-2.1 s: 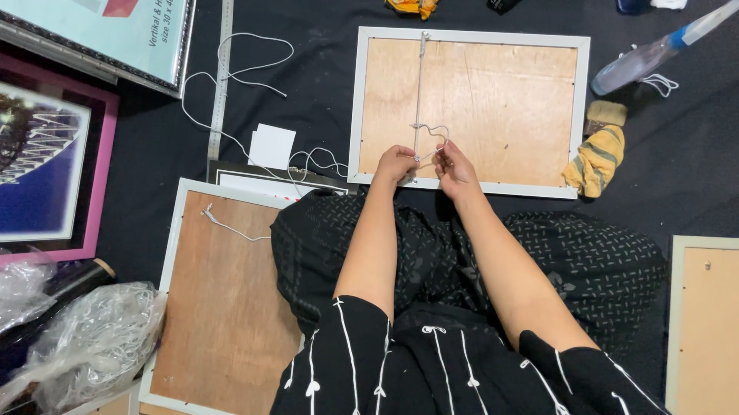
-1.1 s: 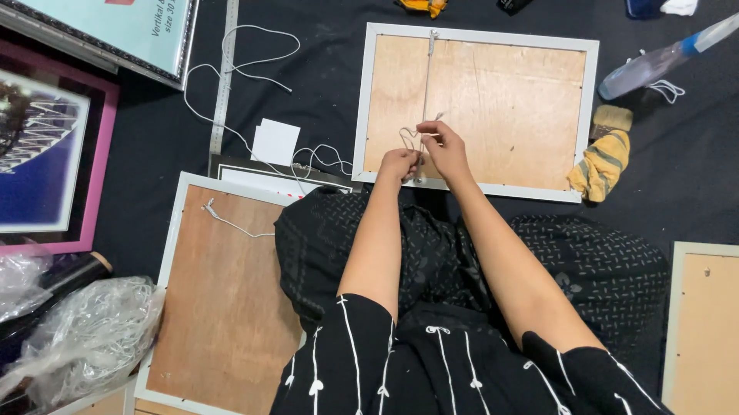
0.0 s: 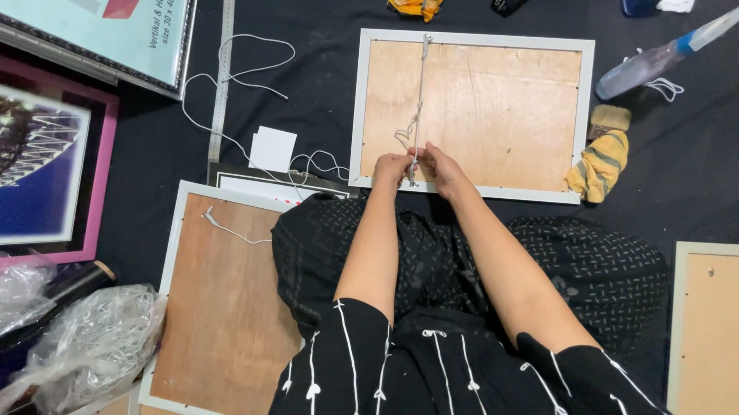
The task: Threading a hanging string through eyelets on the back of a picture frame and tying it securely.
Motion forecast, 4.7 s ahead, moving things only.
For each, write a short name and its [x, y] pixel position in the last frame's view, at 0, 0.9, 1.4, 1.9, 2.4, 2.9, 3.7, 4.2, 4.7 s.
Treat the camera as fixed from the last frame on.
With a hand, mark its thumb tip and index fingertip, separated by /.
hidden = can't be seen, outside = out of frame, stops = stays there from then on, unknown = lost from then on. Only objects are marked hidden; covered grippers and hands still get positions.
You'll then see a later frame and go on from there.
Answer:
right hand: [427, 141]/[411, 147] [439, 146]/[439, 141] [458, 145]/[458, 135] [415, 134]/[407, 124] [427, 155]/[422, 147] [421, 148]/[410, 145] [422, 148]/[429, 139] [428, 146]/[437, 135] [434, 145]/[443, 136]

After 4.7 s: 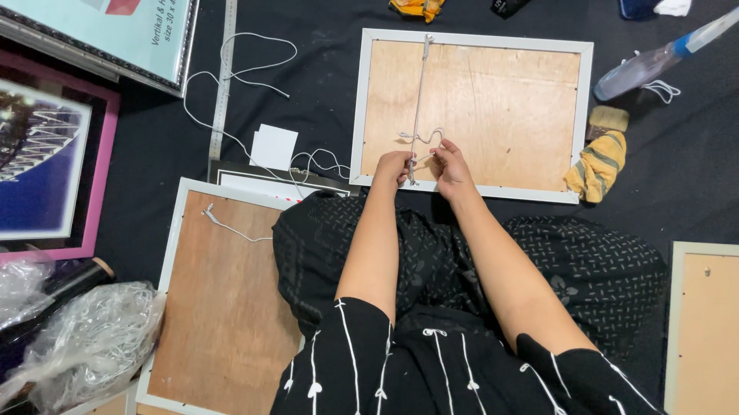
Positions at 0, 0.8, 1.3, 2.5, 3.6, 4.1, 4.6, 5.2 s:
left hand: [413, 158]/[414, 158] [420, 165]/[417, 157] [421, 162]/[416, 154] [405, 145]/[403, 150] [425, 168]/[414, 153] [422, 166]/[416, 157] [416, 165]/[418, 157] [414, 165]/[417, 158]
right hand: [435, 148]/[444, 139] [442, 140]/[444, 137] [407, 124]/[410, 121] [419, 152]/[414, 144] [420, 154]/[427, 139] [426, 153]/[438, 145] [435, 149]/[446, 143] [445, 117]/[447, 99]

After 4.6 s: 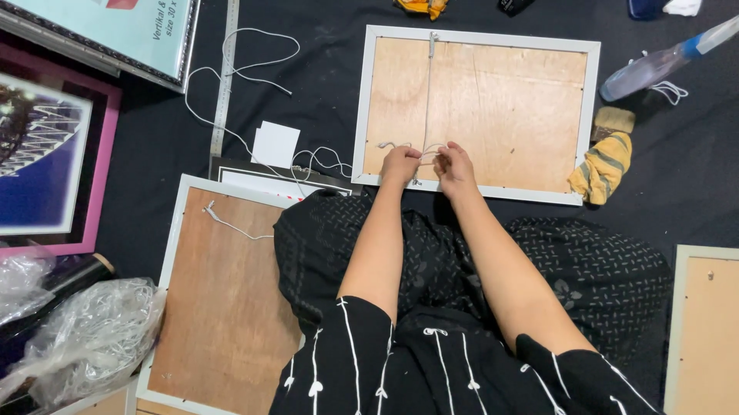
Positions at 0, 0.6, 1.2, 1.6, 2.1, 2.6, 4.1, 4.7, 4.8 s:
white hanging string: [423, 156] [421, 157] [413, 178] [414, 182] [423, 166] [426, 162] [382, 127] [374, 136] [370, 148]
left hand: [418, 164]/[421, 156] [416, 164]/[420, 157] [405, 163]/[405, 162] [391, 153]/[377, 142] [422, 172]/[415, 172] [423, 159]/[417, 161] [367, 116]/[368, 119] [378, 124]/[367, 123] [391, 139]/[358, 133]
right hand: [438, 148]/[449, 142] [448, 117]/[450, 99] [453, 162]/[449, 154] [454, 193]/[452, 188] [451, 186]/[448, 183] [449, 186]/[446, 182] [451, 173]/[453, 177] [483, 171]/[488, 152] [481, 172]/[485, 156]

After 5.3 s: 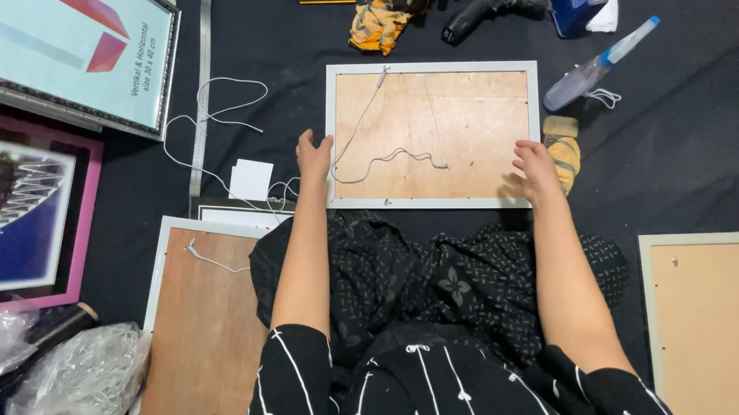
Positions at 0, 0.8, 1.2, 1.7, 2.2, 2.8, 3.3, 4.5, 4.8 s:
white picture frame with plywood back: [432, 135] [435, 130] [435, 129] [436, 130] [440, 122] [435, 124] [440, 129] [426, 139] [396, 152]
yellow striped cloth: [565, 161] [586, 166] stops
left hand: [330, 137]/[309, 133] [333, 166]/[310, 164] [331, 170]/[313, 166] [339, 165]/[323, 166] [359, 143]/[338, 153] [360, 147]/[340, 157] [348, 137]/[339, 148] [347, 155]/[329, 158] [321, 183]/[307, 192]
right hand: [517, 148]/[520, 142] [539, 156]/[564, 152] [534, 173]/[551, 175] [538, 170]/[547, 175] [544, 168]/[555, 172] [509, 177]/[509, 182] [495, 189]/[489, 199] [487, 179]/[490, 195] [465, 173]/[473, 185]

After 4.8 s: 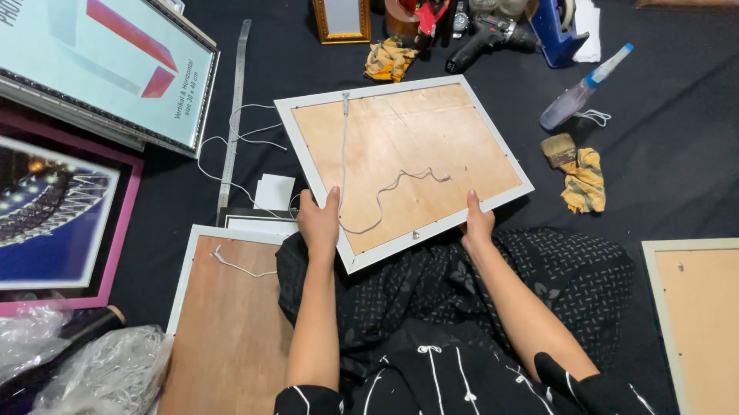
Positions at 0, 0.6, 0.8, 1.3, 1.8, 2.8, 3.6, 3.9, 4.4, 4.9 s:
white picture frame with plywood back: [404, 163] [333, 165] [321, 163] [316, 161] [332, 159] [416, 144] [433, 149] [445, 152] [454, 157] [423, 155]
left hand: [337, 189]/[323, 199] [282, 216]/[271, 225] [280, 216]/[268, 228] [287, 212]/[271, 233] [319, 208]/[300, 231] [474, 204]/[471, 205] [350, 154]/[326, 168] [369, 149]/[350, 167] [381, 153]/[354, 167] [363, 170]/[337, 186]
right hand: [468, 184]/[476, 198] [408, 155]/[424, 164] [392, 143]/[411, 152] [381, 135]/[403, 144] [413, 132]/[420, 142] [443, 196]/[437, 192] [461, 200]/[462, 190] [495, 196]/[507, 194] [512, 192]/[524, 199] [512, 189]/[515, 195]

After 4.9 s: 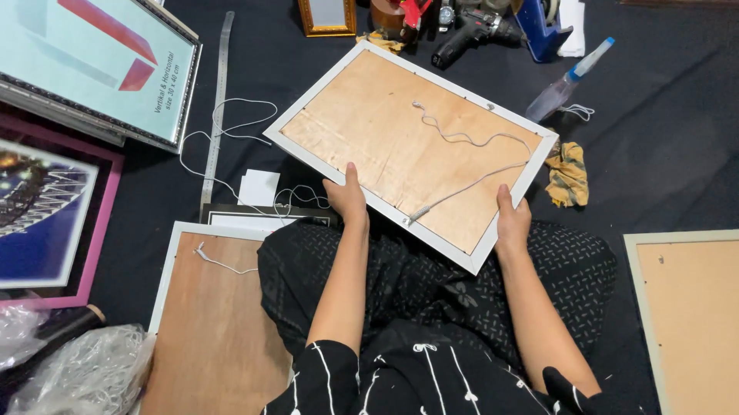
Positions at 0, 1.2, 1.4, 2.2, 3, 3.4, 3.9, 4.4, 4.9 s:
white picture frame with plywood back: [413, 150] [389, 142] [389, 142] [400, 148] [401, 140] stops
white hanging string: [529, 158] [529, 158] [529, 158] [529, 158] [489, 103] [493, 102] [491, 102] [492, 101] [491, 122]
left hand: [353, 165]/[326, 182] [351, 173]/[334, 194] [352, 173]/[338, 196] [377, 198]/[365, 211] [431, 199]/[424, 196] [436, 204]/[431, 202] [426, 200]/[424, 202] [441, 208]/[437, 194] [437, 203]/[433, 199]
right hand: [503, 183]/[506, 190] [476, 148]/[478, 160] [483, 145]/[480, 161] [475, 182]/[500, 175] [440, 210]/[438, 208] [444, 197]/[442, 199] [438, 199]/[438, 197] [439, 186]/[437, 184] [467, 184]/[465, 182]

